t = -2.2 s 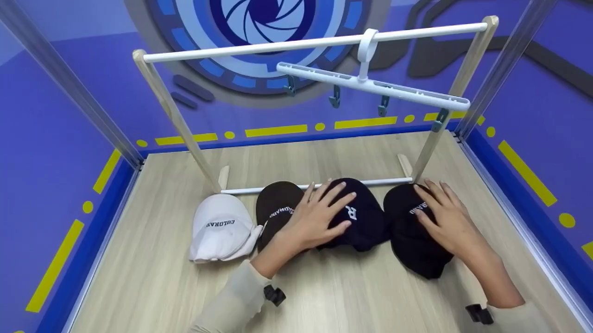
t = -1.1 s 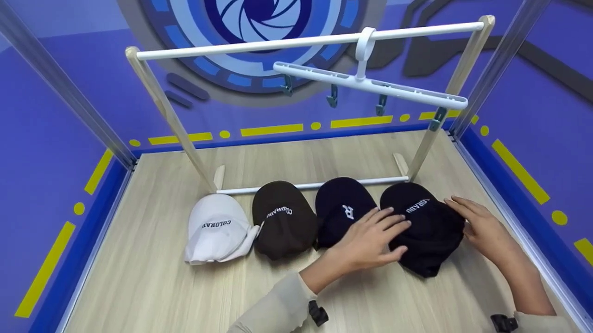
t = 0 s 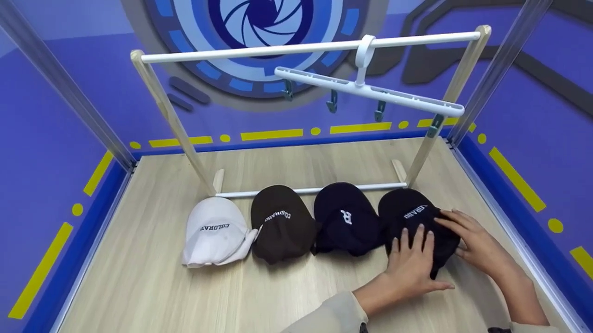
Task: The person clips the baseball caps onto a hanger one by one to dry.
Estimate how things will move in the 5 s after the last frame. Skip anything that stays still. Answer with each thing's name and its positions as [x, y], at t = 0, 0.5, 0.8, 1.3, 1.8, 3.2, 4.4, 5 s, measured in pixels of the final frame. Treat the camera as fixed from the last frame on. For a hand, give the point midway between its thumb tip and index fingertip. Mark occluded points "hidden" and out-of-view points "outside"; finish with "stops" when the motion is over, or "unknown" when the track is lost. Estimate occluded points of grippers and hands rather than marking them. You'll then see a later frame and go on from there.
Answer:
black baseball cap with white lettering: [417, 224] [418, 225] [414, 226] [414, 222] [415, 220] [435, 225] [409, 211] [414, 212]
left hand: [443, 259] [433, 255] [429, 252] [427, 252] [423, 250] [401, 207] [384, 199] [380, 192]
right hand: [447, 237] [444, 238] [446, 240] [446, 240] [445, 239] [440, 203] [419, 187] [419, 182]

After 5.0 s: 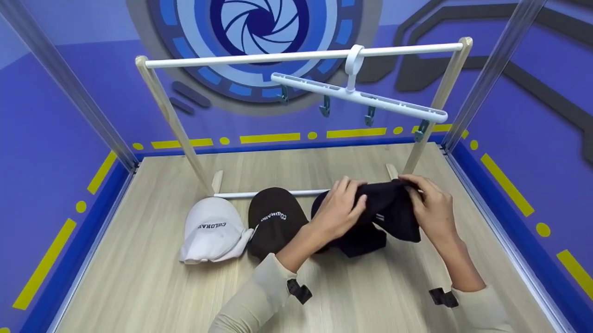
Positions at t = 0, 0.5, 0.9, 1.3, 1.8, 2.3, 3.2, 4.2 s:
black baseball cap with white lettering: [389, 208] [383, 204] [374, 199] [375, 201] [375, 202] [377, 201] [387, 197] [396, 186]
left hand: [369, 193] [361, 191] [357, 184] [355, 182] [356, 180] [359, 180] [370, 173] [383, 154]
right hand: [406, 184] [400, 183] [390, 190] [398, 189] [396, 187] [392, 185] [403, 179] [413, 166]

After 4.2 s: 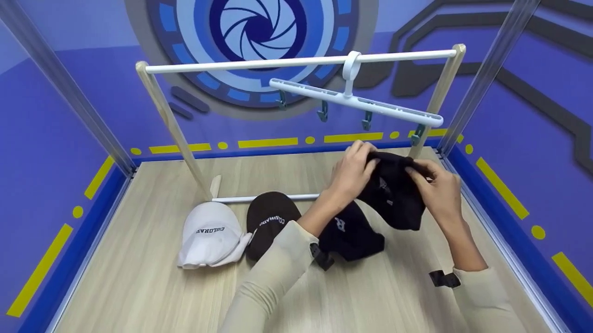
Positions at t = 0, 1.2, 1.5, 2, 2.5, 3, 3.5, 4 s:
black baseball cap with white lettering: [393, 190] [399, 190] [402, 188] [408, 192] stops
left hand: [380, 158] [384, 164] [388, 161] [398, 164] [415, 139] [426, 134] [422, 141] [419, 141]
right hand: [410, 169] [413, 163] [416, 160] [426, 164] stops

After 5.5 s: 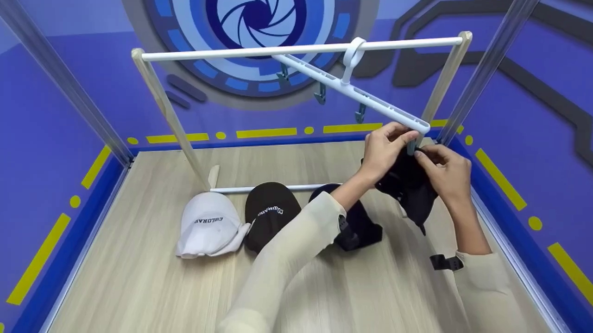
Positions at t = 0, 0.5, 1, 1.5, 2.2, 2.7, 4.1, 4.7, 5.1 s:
black baseball cap with white lettering: [408, 185] [410, 185] [408, 185] [402, 179] [379, 170] stops
navy baseball cap with white logo: [352, 223] [352, 223] [352, 223] [352, 223] [352, 223] [352, 223] [352, 223] [352, 223] [332, 211]
left hand: [419, 136] [418, 136] [415, 139] [391, 147] [367, 179] [354, 198] [337, 233] [334, 234] [331, 235]
right hand: [420, 155] [422, 153] [421, 156] [421, 158] [409, 174] [385, 191] [345, 236] stops

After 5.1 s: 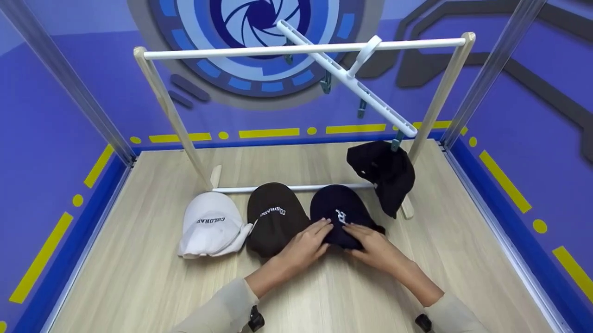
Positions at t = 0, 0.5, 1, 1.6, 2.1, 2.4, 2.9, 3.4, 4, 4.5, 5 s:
navy baseball cap with white logo: [341, 216] [341, 215] [341, 215] [339, 216] [337, 218] [340, 220] [349, 216] [352, 211] [352, 208] [355, 199] [359, 191]
left hand: [334, 236] [333, 237] [334, 235] [330, 232] [331, 228] [332, 224] [333, 207] [332, 187] [342, 180] [349, 170] [354, 160]
right hand: [348, 240] [350, 240] [352, 237] [354, 232] [356, 225] [357, 218] [365, 200] [361, 190] [359, 185] [362, 175] [365, 167]

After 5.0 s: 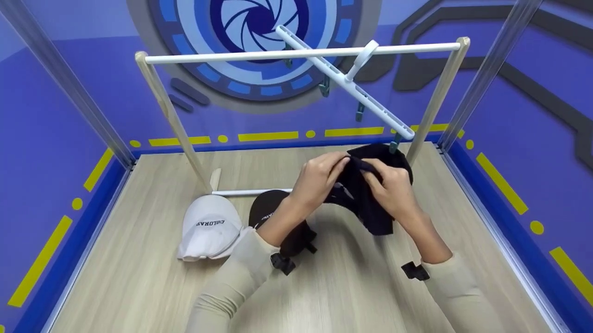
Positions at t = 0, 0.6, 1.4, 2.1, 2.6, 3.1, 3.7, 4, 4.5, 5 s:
navy baseball cap with white logo: [357, 191] [359, 183] [361, 177] [360, 173] [356, 174] [355, 172] [357, 172] [355, 173] stops
left hand: [352, 163] [357, 151] [362, 142] [357, 138] [352, 139] [353, 137] [359, 136] [359, 123] [367, 112] [365, 115]
right hand: [364, 169] [367, 161] [370, 154] [371, 148] [363, 148] [365, 145] [367, 144] [366, 146] [366, 148] [367, 151]

